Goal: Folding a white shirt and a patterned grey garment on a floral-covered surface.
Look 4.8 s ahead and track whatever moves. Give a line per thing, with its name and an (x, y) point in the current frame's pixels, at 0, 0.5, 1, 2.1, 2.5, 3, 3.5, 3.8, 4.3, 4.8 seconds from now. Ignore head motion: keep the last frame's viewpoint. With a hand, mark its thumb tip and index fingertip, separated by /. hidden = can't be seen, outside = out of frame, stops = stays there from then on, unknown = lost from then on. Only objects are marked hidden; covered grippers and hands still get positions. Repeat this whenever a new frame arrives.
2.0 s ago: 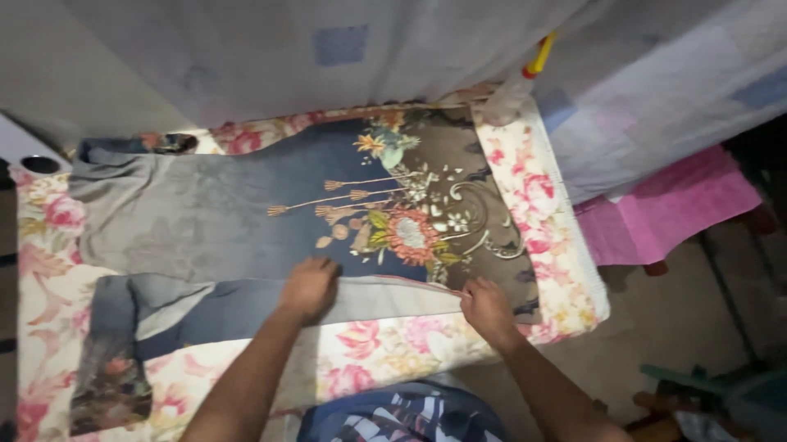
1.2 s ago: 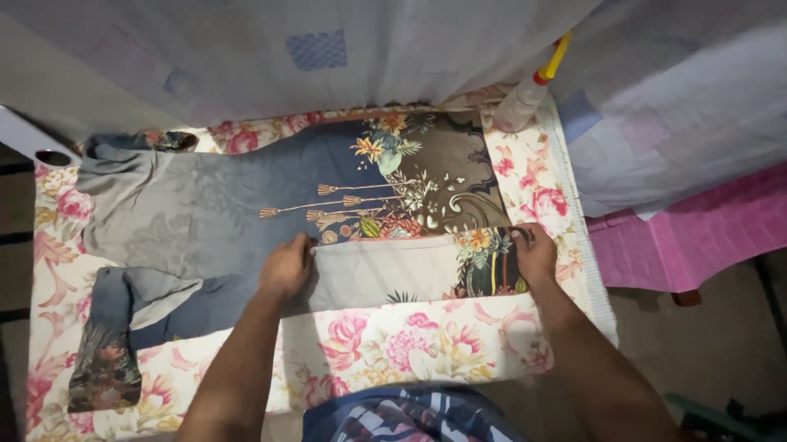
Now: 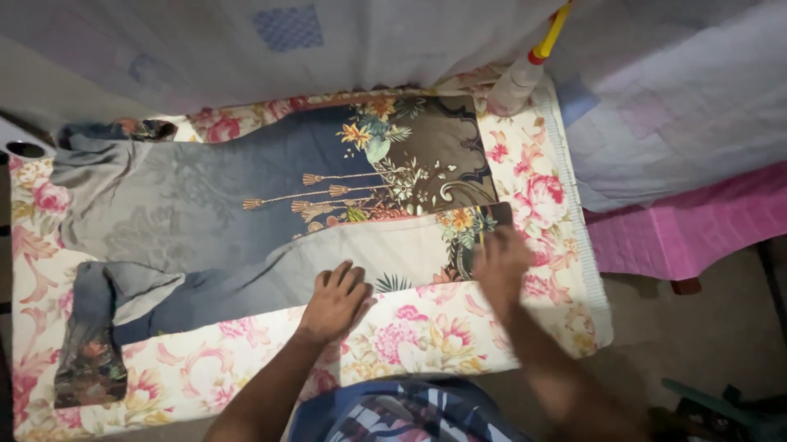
patterned grey garment: (273, 211) (273, 214) (260, 220) (200, 223) (215, 221) (217, 218) (207, 218) (220, 213) (203, 206) (211, 219)
left hand: (371, 299)/(367, 286) (343, 257)/(337, 230) (289, 277)/(285, 252) (29, 316)/(19, 317) (11, 257)/(22, 253) (89, 317)/(86, 322) (86, 316)/(91, 306) (119, 307)/(119, 299) (125, 298)/(130, 289) (66, 305)/(80, 312)
right hand: (481, 245)/(491, 233) (486, 251)/(501, 224) (457, 253)/(460, 252) (154, 307)/(154, 287) (164, 260)/(168, 249) (140, 320)/(143, 301) (153, 246)/(166, 249) (157, 194)/(157, 201) (154, 183)/(160, 195) (224, 235)/(224, 221)

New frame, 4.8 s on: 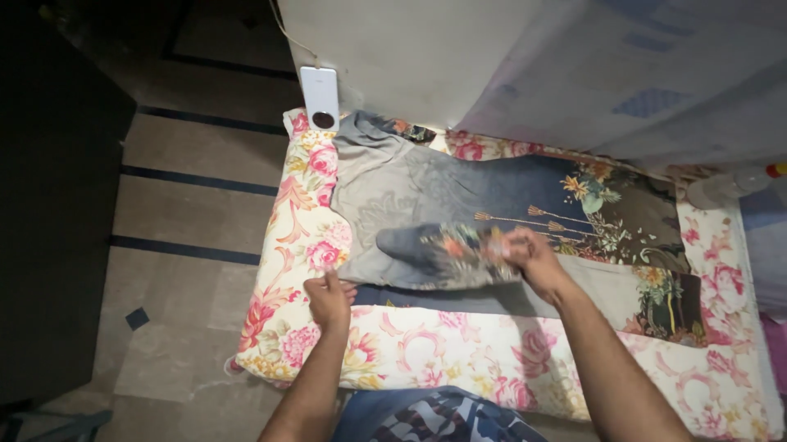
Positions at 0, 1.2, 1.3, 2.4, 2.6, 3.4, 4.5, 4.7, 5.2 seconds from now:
patterned grey garment: (498, 236) (506, 239) (506, 239) (520, 235) (517, 233) (519, 222) (516, 238) stops
left hand: (332, 270)/(332, 279) (415, 305)/(423, 291) (421, 299)/(426, 275) (510, 204)/(508, 175) (500, 173)/(492, 150) (509, 160)/(503, 150) (525, 239)/(532, 222) (548, 244)/(556, 236) (549, 245)/(575, 230)
right hand: (505, 252)/(504, 241) (470, 289)/(469, 275) (441, 295)/(445, 273) (606, 222)/(619, 202) (649, 194)/(667, 177) (683, 178)/(690, 168) (689, 223)/(693, 225) (677, 219)/(683, 224) (678, 213)/(690, 219)

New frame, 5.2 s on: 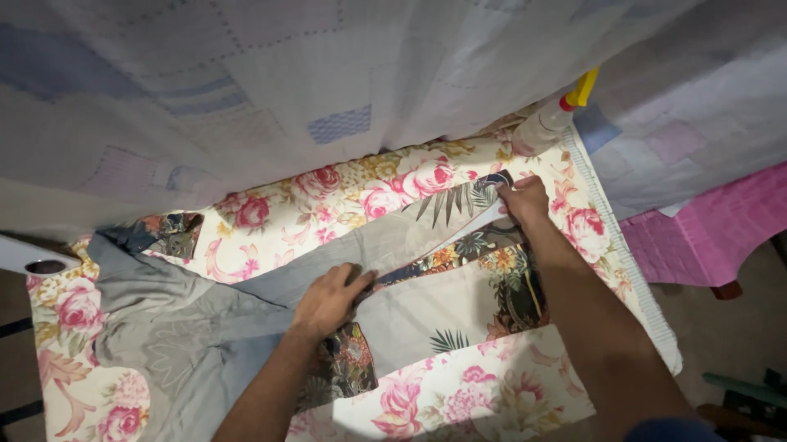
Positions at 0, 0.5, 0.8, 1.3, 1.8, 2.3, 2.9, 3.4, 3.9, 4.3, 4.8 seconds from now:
patterned grey garment: (320, 304) (323, 302) (326, 307) (326, 309) (327, 311) (329, 301) (322, 323) (326, 321) (331, 317) (323, 322) (320, 328)
left hand: (349, 307)/(373, 276) (357, 301)/(375, 289) (365, 297)/(369, 286) (355, 309)/(374, 287) (349, 305)/(359, 288) (328, 239)/(325, 228) (362, 341)/(368, 327) (399, 315)/(400, 303) (423, 307)/(412, 260) (425, 313)/(402, 258) (391, 292)/(385, 272)
right hand: (500, 185)/(515, 187) (520, 185)/(523, 193) (530, 206)/(532, 216) (530, 241)/(541, 248) (529, 222)/(536, 225) (523, 162)/(520, 156) (542, 260)/(541, 257) (517, 221)/(539, 220) (522, 199)/(532, 206) (426, 276)/(420, 259) (465, 246)/(487, 216)

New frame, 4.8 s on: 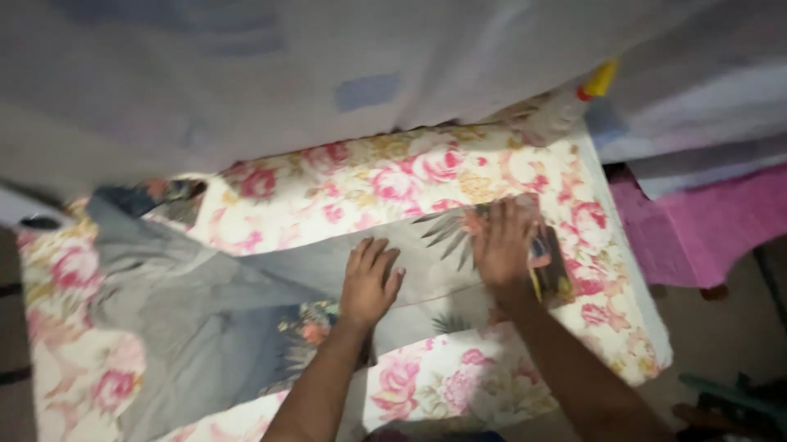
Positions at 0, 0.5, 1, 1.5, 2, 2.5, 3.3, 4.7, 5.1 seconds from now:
patterned grey garment: (326, 304) (310, 304) (294, 311) (294, 306) (281, 308) (309, 306) (266, 330) (296, 313) (326, 308)
left hand: (400, 271)/(395, 251) (165, 330)/(151, 312) (97, 301)/(81, 291) (101, 302)/(105, 296) (114, 291)/(111, 292) (116, 291)/(124, 293) (101, 301)/(98, 301) (179, 320)/(187, 304) (239, 344)/(217, 287)
right hand: (475, 230)/(499, 201) (248, 289)/(250, 273) (204, 228)/(216, 220) (173, 241)/(179, 234) (124, 382)/(90, 375) (180, 253)/(200, 241) outside (278, 292)/(280, 279) (307, 285)/(316, 255)

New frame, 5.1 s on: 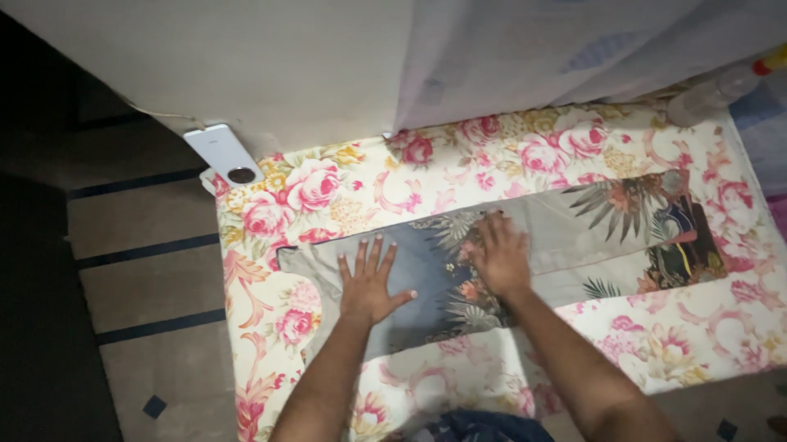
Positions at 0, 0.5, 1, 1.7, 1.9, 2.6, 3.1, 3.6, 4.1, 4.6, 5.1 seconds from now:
patterned grey garment: (498, 268) (495, 269) (500, 267) (494, 272) (472, 276) (432, 290) (433, 285) (434, 284) (433, 282) (426, 286) (434, 297)
left hand: (416, 297)/(392, 244) (461, 282)/(451, 244) (627, 264)/(627, 248) (569, 244)/(563, 243) (482, 235)/(498, 232) (455, 274)/(430, 236) (453, 266)/(448, 244) (438, 267)/(433, 231) (484, 256)/(473, 229) (527, 270)/(517, 253) (575, 289)/(570, 275)
right hand: (471, 247)/(479, 220) (597, 242)/(611, 228) (680, 232)/(704, 229) (623, 229)/(624, 198) (538, 277)/(536, 235) (532, 282)/(530, 264) (498, 274)/(498, 251) (489, 274)/(496, 240) (481, 261)/(477, 229) (546, 219)/(555, 207) (541, 224)/(553, 229)

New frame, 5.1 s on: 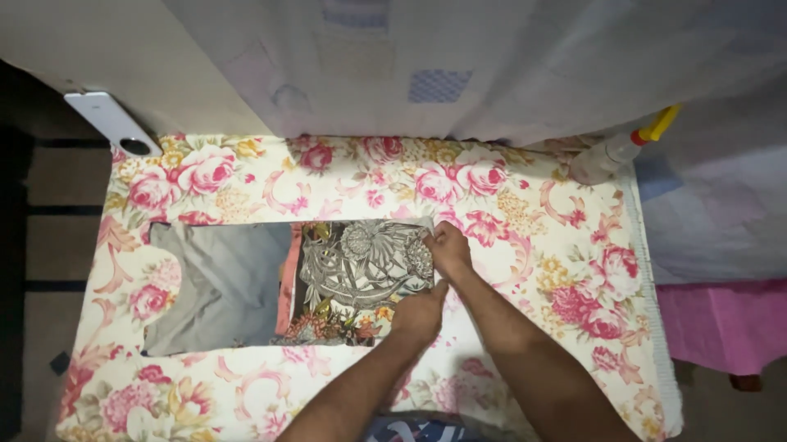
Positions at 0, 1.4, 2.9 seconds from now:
patterned grey garment: (295, 285) (284, 270) (278, 264)
left hand: (431, 303)/(433, 290) (232, 295)/(232, 251) (274, 309)/(266, 260)
right hand: (421, 236)/(433, 243) (224, 222)/(227, 215) (303, 293)/(331, 267)

